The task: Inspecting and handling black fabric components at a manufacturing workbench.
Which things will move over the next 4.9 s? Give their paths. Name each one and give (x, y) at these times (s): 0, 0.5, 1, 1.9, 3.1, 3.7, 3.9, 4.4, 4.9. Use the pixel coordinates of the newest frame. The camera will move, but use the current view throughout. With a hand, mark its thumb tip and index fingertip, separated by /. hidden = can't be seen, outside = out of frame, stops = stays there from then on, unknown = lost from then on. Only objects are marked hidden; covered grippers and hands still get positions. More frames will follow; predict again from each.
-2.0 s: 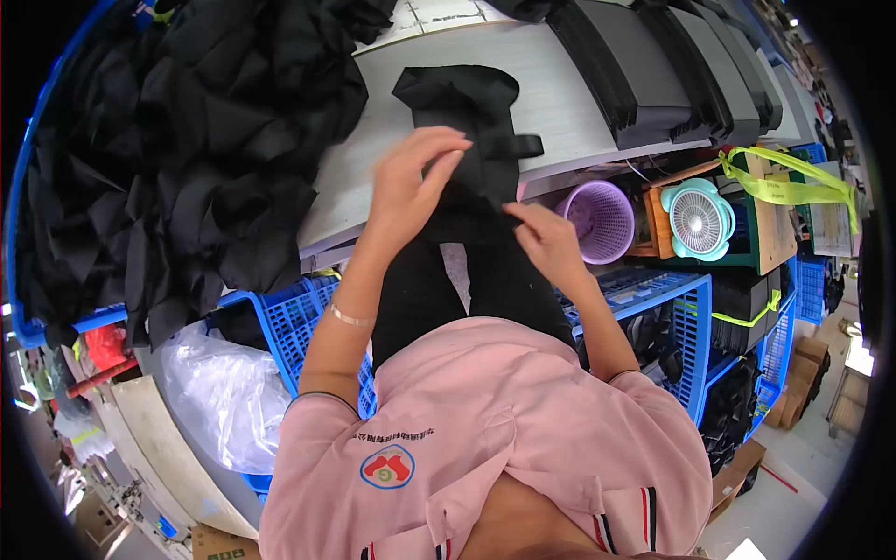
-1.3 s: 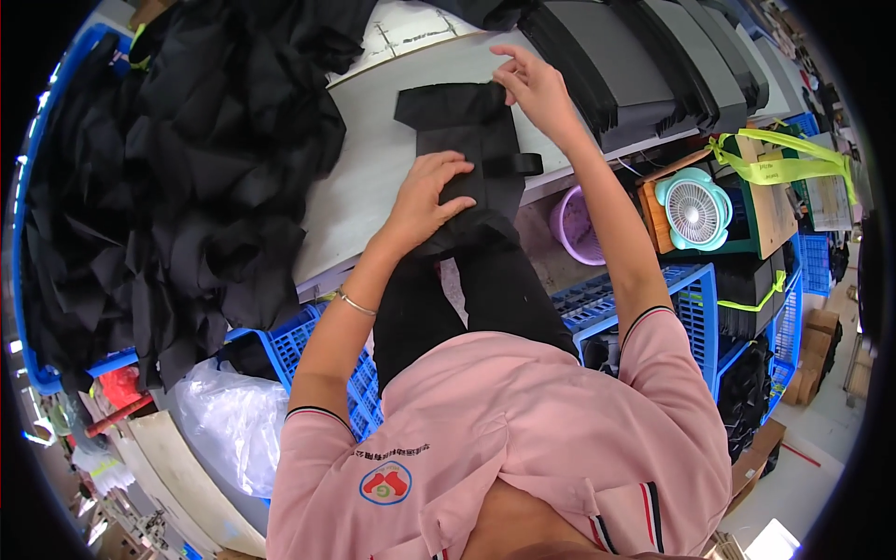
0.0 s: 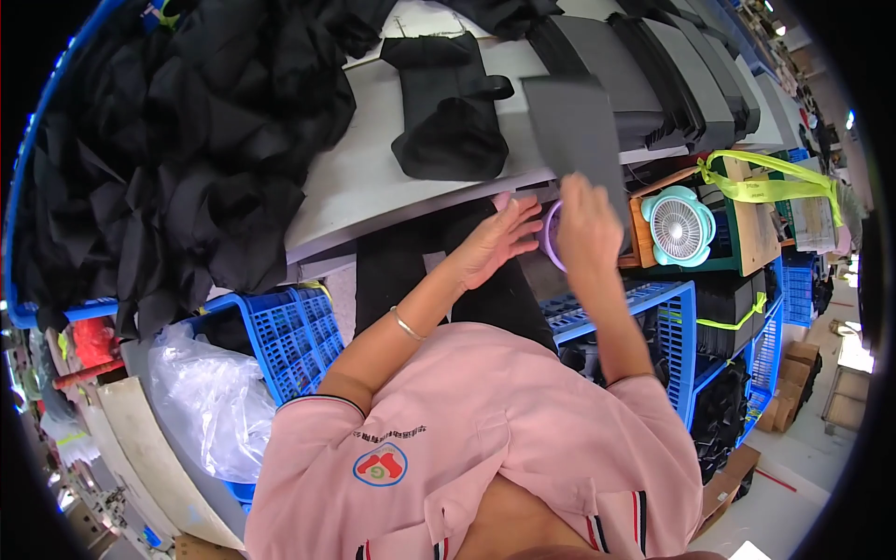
black fabric sleeve with strap loop: (445, 109) (445, 109) (445, 109) (496, 122) (511, 135) (515, 145) (510, 141) (503, 131) (499, 133)
dark gray stiff insert panel: (577, 147) (544, 245) (504, 226) hidden (519, 229) (513, 234) hidden hidden hidden
left hand: (510, 196)/(535, 200) (537, 226)/(567, 228) (497, 220)/(489, 206) (509, 222)/(550, 206) (483, 219)/(504, 176) (484, 228)/(509, 184) (480, 230)/(497, 187) (444, 219)/(441, 182) (441, 217)/(437, 184)
right hand: (570, 205)/(571, 184) (561, 289)/(556, 279) (520, 271)/(523, 236) (487, 190)/(492, 159) (539, 163)/(523, 159) (539, 167)/(520, 164) (536, 161)/(512, 153) (500, 154)/(505, 141) (469, 175)/(493, 147)

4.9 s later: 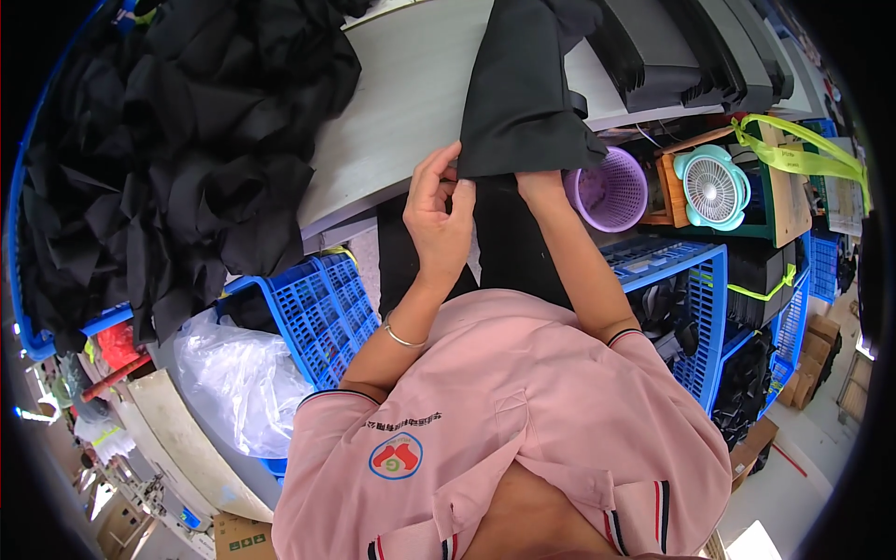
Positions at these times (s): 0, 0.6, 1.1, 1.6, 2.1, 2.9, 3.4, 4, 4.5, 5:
black fabric sleeve with strap loop: (524, 87) (482, 92) (496, 92) (488, 110) (478, 171) (535, 226) (613, 265) (679, 327) (638, 258) (594, 230)
stack of black padded fabric sleeves: hidden hidden hidden hidden hidden (659, 335) (659, 335) (646, 337) (621, 278) (576, 236)
left hand: (465, 182)/(458, 146) (441, 178)/(444, 160) (498, 190)/(505, 183) (472, 202)/(452, 180) (446, 175)/(467, 169) (491, 210)/(489, 182) (573, 234)/(579, 207) (507, 236)/(512, 221) (610, 254)/(612, 235) (558, 228)/(561, 204)
right hand: (492, 132)/(516, 101) (482, 181)/(465, 153) (486, 175)/(479, 147) (471, 185)/(477, 183) (475, 263)/(470, 249) (565, 203)/(584, 218) (642, 266)/(646, 258) (692, 342)/(694, 337) (688, 267)/(677, 249) (619, 245)/(615, 224)

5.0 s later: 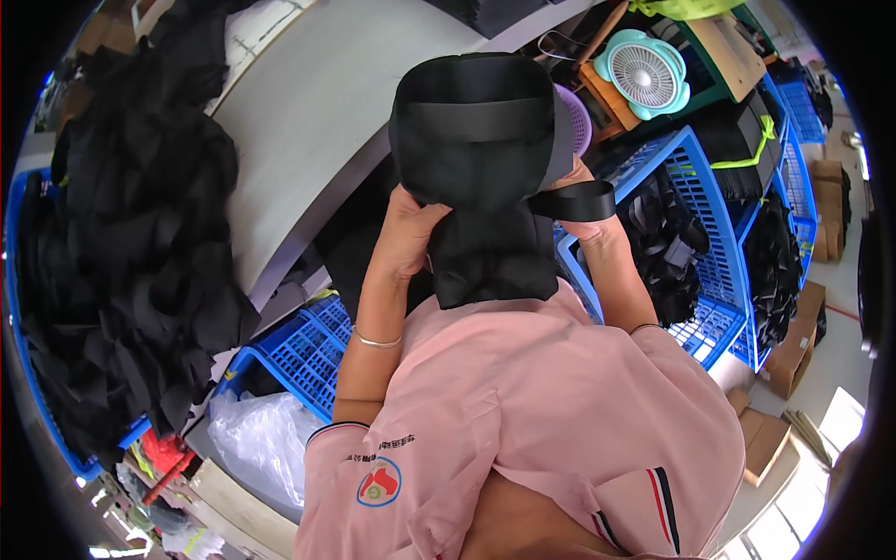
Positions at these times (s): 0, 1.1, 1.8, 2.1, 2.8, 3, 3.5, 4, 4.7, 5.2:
black fabric sleeve with strap loop: (483, 175) (418, 161) hidden hidden hidden hidden hidden hidden hidden hidden
stack of black padded fabric sleeves: (483, 189) (426, 174) hidden hidden hidden hidden hidden hidden hidden hidden
black fabric sleeve with strap loop: hidden hidden hidden hidden (353, 52) (366, 43) (382, 40) (393, 66) (388, 52) (483, 132)
crumpled black fabric piece: hidden hidden hidden hidden (229, 100) (210, 104) (274, 100) stops
left hand: (455, 191)/(454, 165) (392, 169)/(387, 148) (288, 80)/(275, 66) (243, 82)/(236, 78) (289, 106)/(256, 98) (254, 112)/(239, 106) (348, 154)/(343, 119) (383, 125)/(349, 93) (467, 145)/(466, 138) (421, 121)/(413, 118)
right hand: (531, 176)/(516, 157) (475, 171)/(462, 159) (634, 246)/(635, 252) (601, 214)/(610, 197) (384, 119)/(370, 88) (391, 94)/(382, 65) (419, 52)/(409, 37) (427, 52)/(429, 55) (391, 89)/(381, 61) (420, 51)/(399, 46)

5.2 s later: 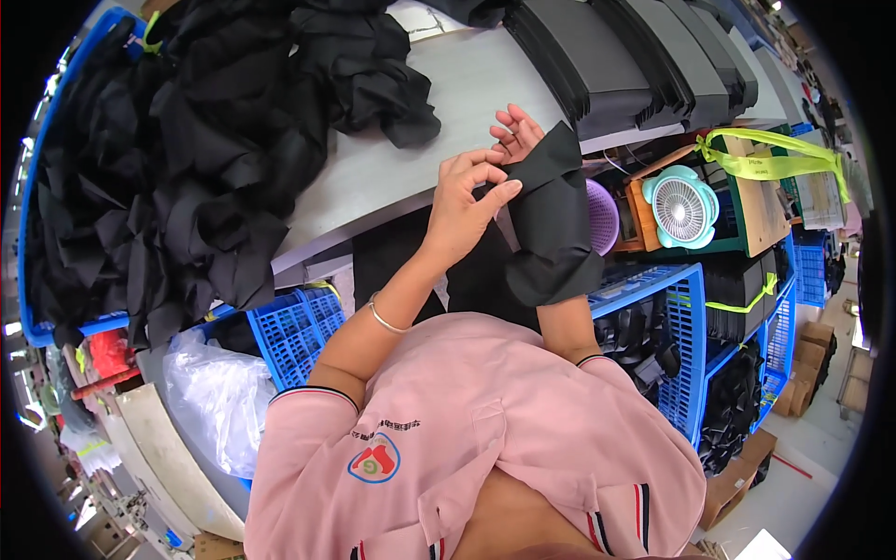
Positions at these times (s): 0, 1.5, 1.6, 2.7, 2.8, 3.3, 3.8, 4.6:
black fabric sleeve with strap loop: (552, 217) (480, 185) (480, 191) (533, 259) (531, 256) (472, 203) (468, 229) (428, 243)
left hand: (512, 187)/(505, 182) (470, 118)/(465, 121) (478, 130)/(473, 131) (527, 250)/(548, 243) (528, 229)/(547, 218) (464, 201)/(479, 177) (479, 184)/(498, 149) (457, 207)/(454, 162)
right hand: (528, 126)/(512, 111) (534, 222)/(526, 204) (537, 215)/(541, 193) (447, 257)/(434, 247) (458, 269)/(441, 251) (466, 233)/(451, 226) (433, 305)/(423, 297) (492, 211)/(508, 186)

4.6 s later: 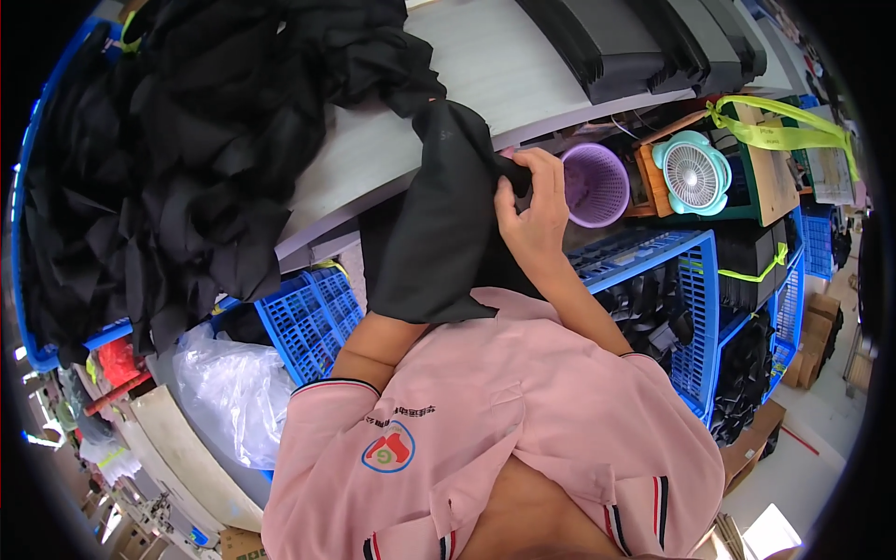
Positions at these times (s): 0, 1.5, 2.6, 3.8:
black fabric sleeve with strap loop: (441, 217) (477, 226) (492, 74) (454, 49)
left hand: (471, 177)/(464, 129) (515, 220)/(516, 184) (446, 132)/(435, 117) (416, 77)/(402, 53)
right hand: (506, 180)/(523, 153) (557, 176)/(560, 150) (562, 92)/(563, 83) (526, 72)/(532, 70)

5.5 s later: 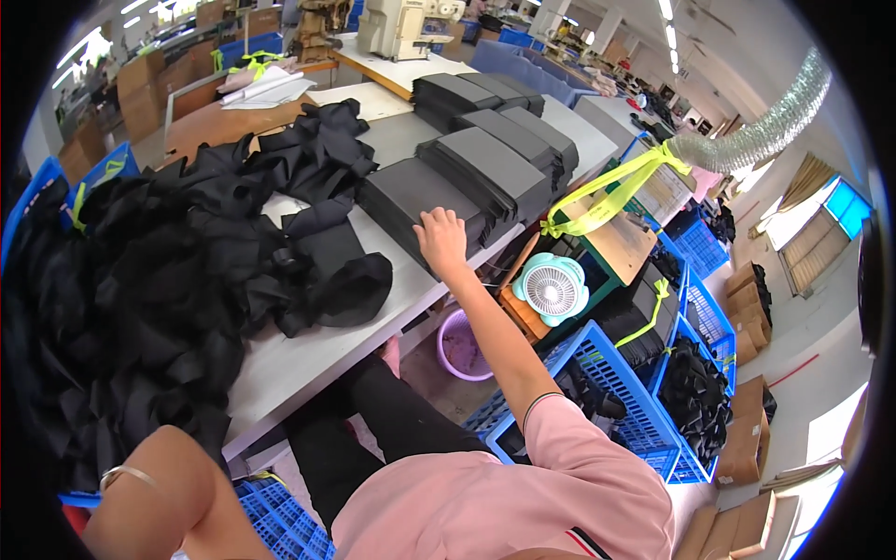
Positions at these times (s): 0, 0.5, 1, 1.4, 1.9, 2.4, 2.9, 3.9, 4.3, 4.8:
black fabric sleeve with strap loop: (336, 259) (336, 259) (336, 259) (336, 259) (336, 259) (336, 259) (342, 268) (360, 293) stops
dark gray stiff insert panel: (420, 196) (420, 196) (447, 190) (391, 332) (377, 360) (391, 354) (382, 339) (392, 371) (388, 371) hidden
right hand: (416, 228)/(424, 219) (424, 231)/(430, 223) (468, 221)/(470, 209) (421, 400)/(417, 388) (426, 395)/(437, 371) (427, 376)/(422, 353) (405, 357)/(397, 326) (389, 321)/(373, 313) (389, 324)/(370, 322) (386, 322)/(372, 314)

